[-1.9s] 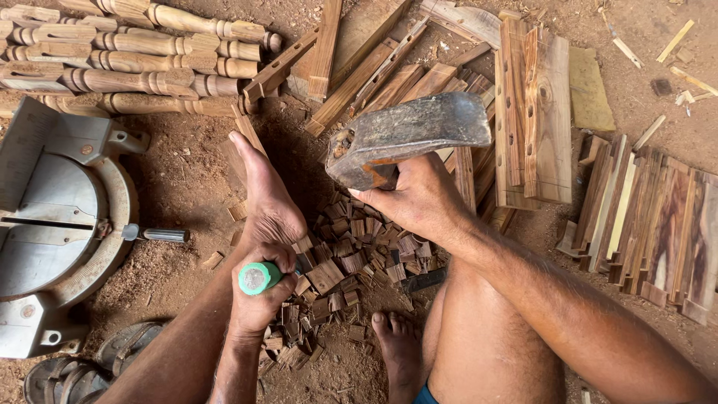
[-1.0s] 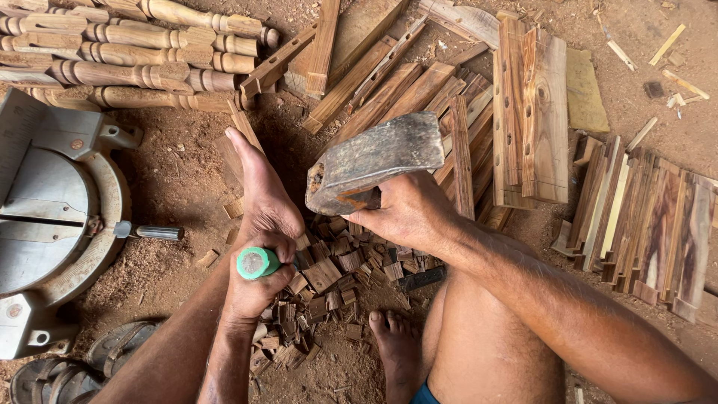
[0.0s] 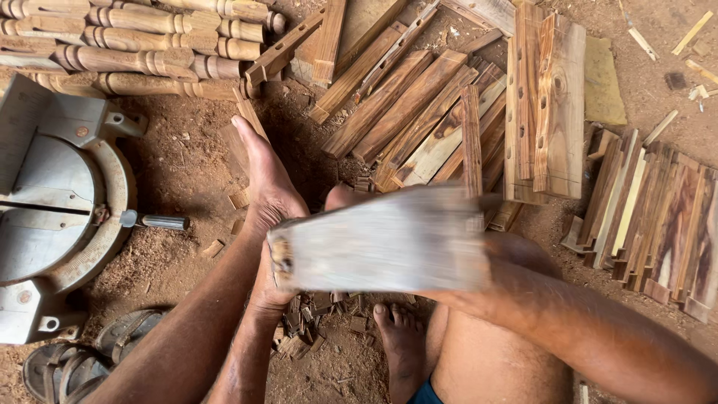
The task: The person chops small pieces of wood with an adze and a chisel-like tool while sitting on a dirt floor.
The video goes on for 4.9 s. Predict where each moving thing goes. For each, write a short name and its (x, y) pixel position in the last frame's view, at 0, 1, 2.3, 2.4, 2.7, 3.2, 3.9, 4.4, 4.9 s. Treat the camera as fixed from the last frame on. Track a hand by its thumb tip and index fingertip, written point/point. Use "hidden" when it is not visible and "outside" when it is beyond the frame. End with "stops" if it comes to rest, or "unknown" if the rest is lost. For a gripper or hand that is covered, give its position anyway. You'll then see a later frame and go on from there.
adze with dark wooden handle: (376, 241) (315, 245) (491, 233) (519, 226) (578, 223) (567, 268) (539, 193) (440, 127) (382, 195)
green-handled chisel: hidden hidden (249, 280) (277, 266) (335, 194) (522, 259) (261, 240) (274, 244) (267, 254)
left hand: (287, 188)/(275, 162) (276, 147)/(231, 136) (290, 274)/(277, 263) (308, 263)/(299, 250) (398, 206)/(379, 187) (623, 294)/(565, 240) (286, 254)/(282, 229) (302, 257)/(297, 243) (297, 260)/(292, 246)
right hand: (345, 233)/(346, 231) (333, 243)/(333, 232) (407, 211)/(420, 175) (420, 209)/(437, 171) (462, 218)/(463, 175) (445, 272)/(458, 224) (443, 204)/(456, 190) (359, 181)/(362, 139) (332, 218)/(332, 195)

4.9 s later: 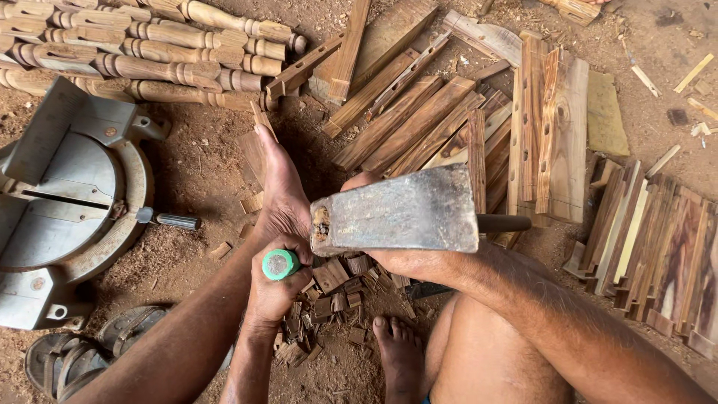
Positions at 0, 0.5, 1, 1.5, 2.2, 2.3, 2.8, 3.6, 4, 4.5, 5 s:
adze with dark wooden handle: (393, 213) (384, 206) (347, 257) (325, 251) (330, 241) (351, 220) (417, 164) (386, 238) (343, 251) (523, 274) (538, 239)
green-handled chisel: (279, 265) (283, 262) (287, 259) (290, 257) (292, 258) (264, 274) (236, 268) (299, 257) (295, 254) (258, 272) (380, 209)
left hand: (308, 272)/(304, 259) (309, 271)/(308, 256) (328, 255)/(321, 245) (328, 249)/(325, 246) (319, 265)/(315, 250) (300, 274)/(289, 260) (276, 266)/(265, 254) (328, 262)/(320, 250) (326, 257)/(321, 248) (285, 278)/(271, 259) (441, 220)/(416, 189)
right hand: (345, 233)/(347, 211) (338, 234)/(334, 212) (343, 251)/(346, 241) (343, 250)/(346, 248) (365, 240)/(363, 237) (371, 225)/(369, 219) (397, 213)/(414, 219) (350, 242)/(354, 227) (339, 257)/(346, 246) (433, 234)/(455, 208) (445, 235)/(472, 192)

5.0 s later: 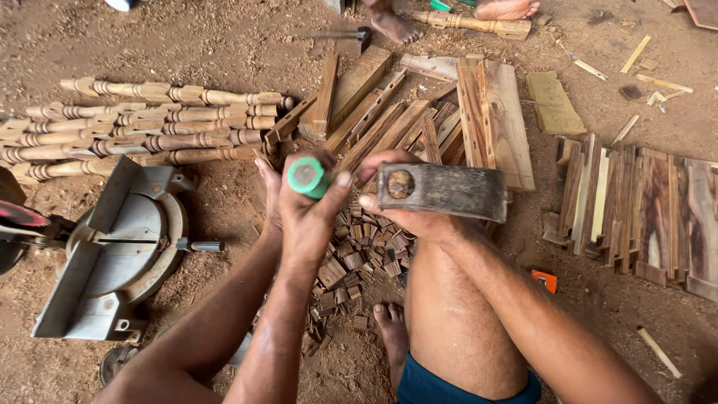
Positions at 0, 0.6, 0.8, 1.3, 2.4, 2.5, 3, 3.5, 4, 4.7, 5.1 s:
adze with dark wooden handle: (432, 189) (445, 173) (444, 171) (419, 154) (409, 163) (410, 163) (408, 166) (397, 172) (391, 164) (410, 142) (417, 144)
green-handled chisel: (307, 177) (377, 165) (372, 153) (379, 143) (382, 150) (383, 150) (383, 152) (377, 159) (369, 156) (380, 135) (384, 137)
wooden slat with tenon end: (249, 152) (249, 152) (249, 152) (276, 188) (263, 221) (260, 221) (268, 228) (273, 208) (263, 205) (278, 219) (268, 217)
left hand: (348, 179)/(330, 163) (409, 186)/(392, 137) (344, 175)/(334, 142) (310, 235)/(290, 229) (272, 234)/(291, 236) (275, 236)/(291, 237) (295, 246)/(290, 242) (318, 251)/(281, 241) (311, 243)/(273, 238) (188, 171)/(182, 176) (168, 161)/(159, 162)
right hand: (367, 196)/(379, 164) (383, 193)/(392, 155) (379, 184)/(393, 151) (368, 172)/(369, 154) (375, 176)/(378, 154) (376, 175)/(379, 155) (376, 178)/(379, 155) (369, 186)/(372, 158) (362, 180)/(363, 158) (377, 161)/(380, 159) (383, 162)/(387, 164)

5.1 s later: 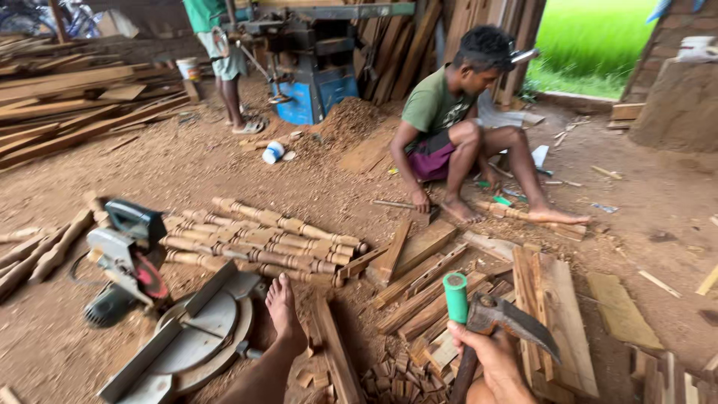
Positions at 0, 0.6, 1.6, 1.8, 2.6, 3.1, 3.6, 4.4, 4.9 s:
adze with dark wooden handle: (488, 316) (491, 326) (460, 340) (456, 349) (508, 334) (510, 328) (499, 324) hidden hidden
green-handled chisel: (457, 303) (451, 313) (409, 331) (398, 338) (348, 325) (339, 330) (341, 334) (358, 333) (340, 324)
wooden slat with tenon end: (337, 350) hidden (315, 309) stops
left hand: (281, 280)/(272, 278) (321, 295)/(314, 302) (407, 361)/(411, 318) (413, 356)/(414, 325) (369, 334)/(361, 331) (361, 334)/(352, 329) (363, 338)/(321, 299) (347, 331)/(324, 313) (360, 329)/(331, 306)
right hand: (454, 326)/(457, 329) (449, 336)/(451, 337) (417, 358)/(428, 327) (411, 367)/(422, 336) (447, 321)/(461, 346) (454, 321)/(464, 324) (447, 323)/(459, 338) unknown

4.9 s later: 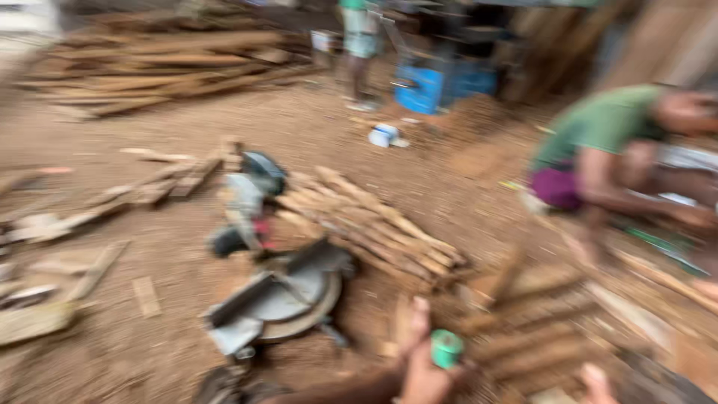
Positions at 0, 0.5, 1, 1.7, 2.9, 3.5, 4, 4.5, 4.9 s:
green-handled chisel: (445, 349) (461, 377) (490, 400) outside outside outside outside stops
left hand: (468, 364)/(439, 326) (493, 392)/(457, 318) outside/(495, 385) outside outside (458, 385)/(465, 352) outside/(482, 386) outside outside
right hand: (526, 354)/(539, 376) outside outside (604, 403)/outside outside/(571, 402) outside outside outside/(542, 403) outside/(544, 403)

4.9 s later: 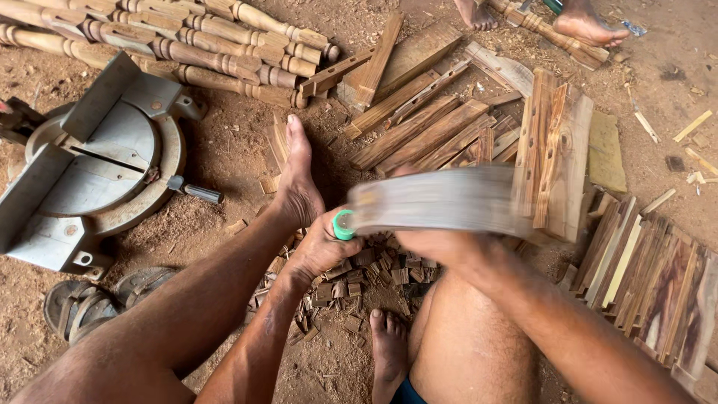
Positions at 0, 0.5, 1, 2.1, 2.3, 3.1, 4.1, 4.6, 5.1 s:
adze with dark wooden handle: (432, 202) (371, 198) (396, 193) (500, 158) (494, 159) (467, 171) (465, 229) (407, 208) (465, 203)
green-handled chisel: (343, 226) (334, 228) (336, 226) (367, 227) (366, 227) (358, 224) (355, 235) (342, 234) (342, 218)
left hand: (362, 247)/(366, 223) (358, 243)/(362, 221) (355, 244)/(355, 230) (375, 248)/(380, 230) (374, 248)/(378, 231) (367, 249)/(372, 233) (364, 255)/(369, 240) (359, 253)/(370, 234) (366, 235)/(364, 220)
right hand: (406, 204)/(406, 189) (397, 225)/(395, 222) (385, 211)/(381, 198) (433, 177)/(444, 165) (431, 179)/(442, 166) (410, 192)/(419, 175) (404, 218)/(395, 212) (396, 221)/(398, 219) (401, 199)/(399, 183)

